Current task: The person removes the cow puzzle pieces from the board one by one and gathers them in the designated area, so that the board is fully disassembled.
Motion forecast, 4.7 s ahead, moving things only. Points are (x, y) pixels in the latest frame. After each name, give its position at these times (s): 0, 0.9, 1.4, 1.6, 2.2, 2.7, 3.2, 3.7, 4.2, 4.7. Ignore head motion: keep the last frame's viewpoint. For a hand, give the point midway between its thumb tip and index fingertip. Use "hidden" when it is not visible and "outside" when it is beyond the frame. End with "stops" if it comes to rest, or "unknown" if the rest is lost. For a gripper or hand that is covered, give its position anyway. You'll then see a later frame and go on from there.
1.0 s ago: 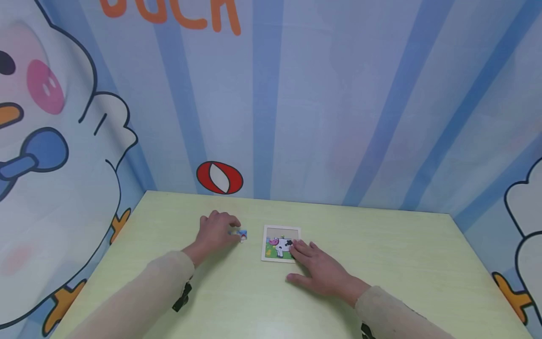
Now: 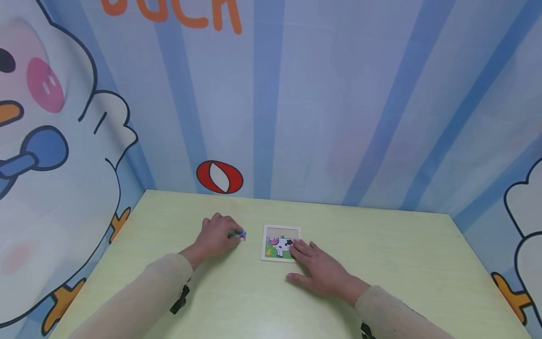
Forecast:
left hand: (243, 231) (266, 231) (275, 236) (275, 236) (275, 236) (274, 236) (274, 236) (275, 235) (274, 234) (270, 230)

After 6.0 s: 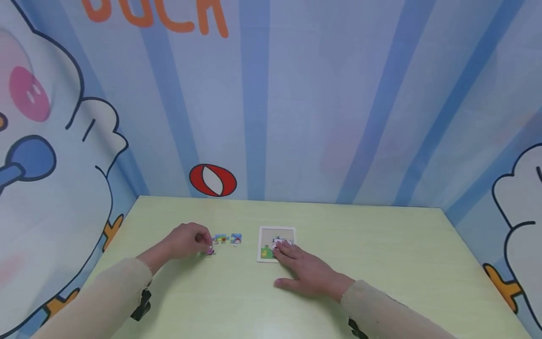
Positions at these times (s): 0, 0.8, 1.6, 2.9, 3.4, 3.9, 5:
left hand: (214, 242) (208, 241) (204, 250) (205, 249) (225, 239) (263, 232) (277, 233)

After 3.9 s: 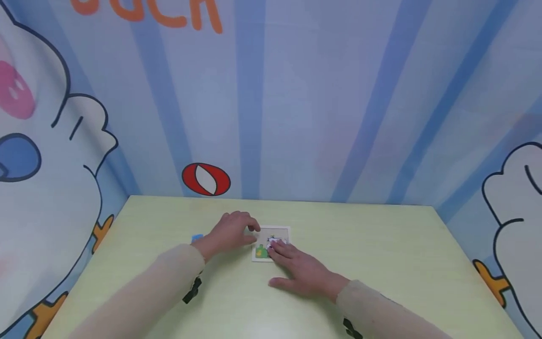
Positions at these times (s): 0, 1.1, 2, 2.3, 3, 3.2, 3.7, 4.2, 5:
white cow body puzzle piece: (272, 240) (272, 244) (273, 244) (273, 245) (273, 244) (272, 244) (267, 241) (240, 243) (216, 256)
left hand: (258, 232) (272, 232) (271, 232) (272, 232) (274, 231) (275, 229) (267, 226) (244, 229) (220, 242)

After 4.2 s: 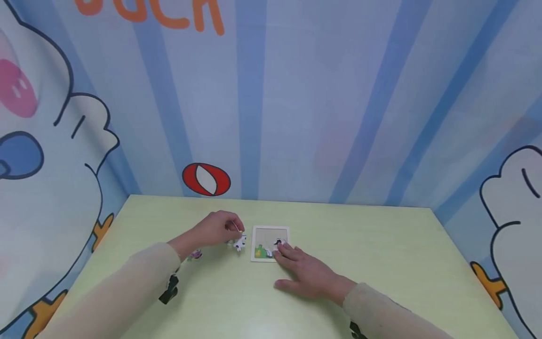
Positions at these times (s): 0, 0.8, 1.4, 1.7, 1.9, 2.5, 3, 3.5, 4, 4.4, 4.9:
white cow body puzzle piece: (240, 243) (215, 255) (213, 257) (213, 256) (213, 254) (213, 255) (213, 254) (213, 253) hidden hidden hidden
left hand: (244, 229) (220, 242) (217, 244) (217, 251) (217, 251) (216, 250) (216, 250) (216, 249) (231, 240) (257, 235) (272, 234)

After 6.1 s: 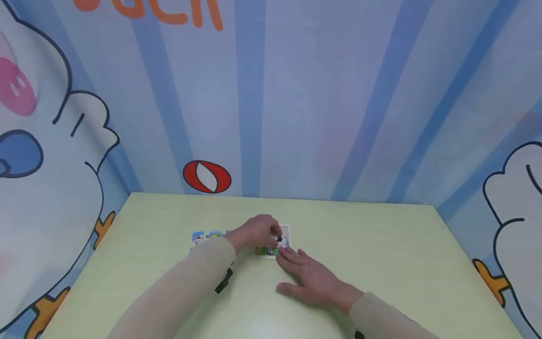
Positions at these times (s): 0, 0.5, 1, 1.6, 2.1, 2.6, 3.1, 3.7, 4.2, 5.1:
black-spotted cow rump puzzle piece: (281, 241) (282, 241) (282, 241) (283, 239) (279, 238) (259, 237) (237, 245) (229, 250) stops
left hand: (278, 235) (277, 234) (277, 233) (281, 232) (277, 228) (259, 228) (239, 236) (231, 242) (231, 244) (231, 246)

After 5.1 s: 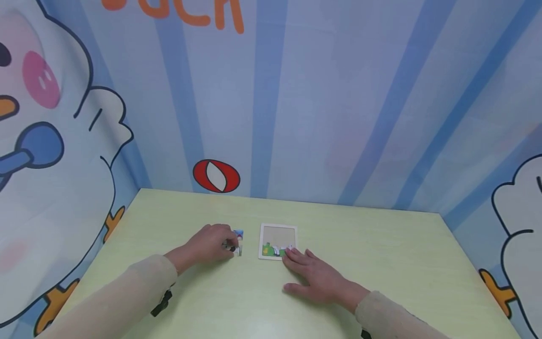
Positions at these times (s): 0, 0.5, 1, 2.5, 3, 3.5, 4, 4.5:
left hand: (238, 246) (247, 241) (263, 239) (267, 242) (268, 241) stops

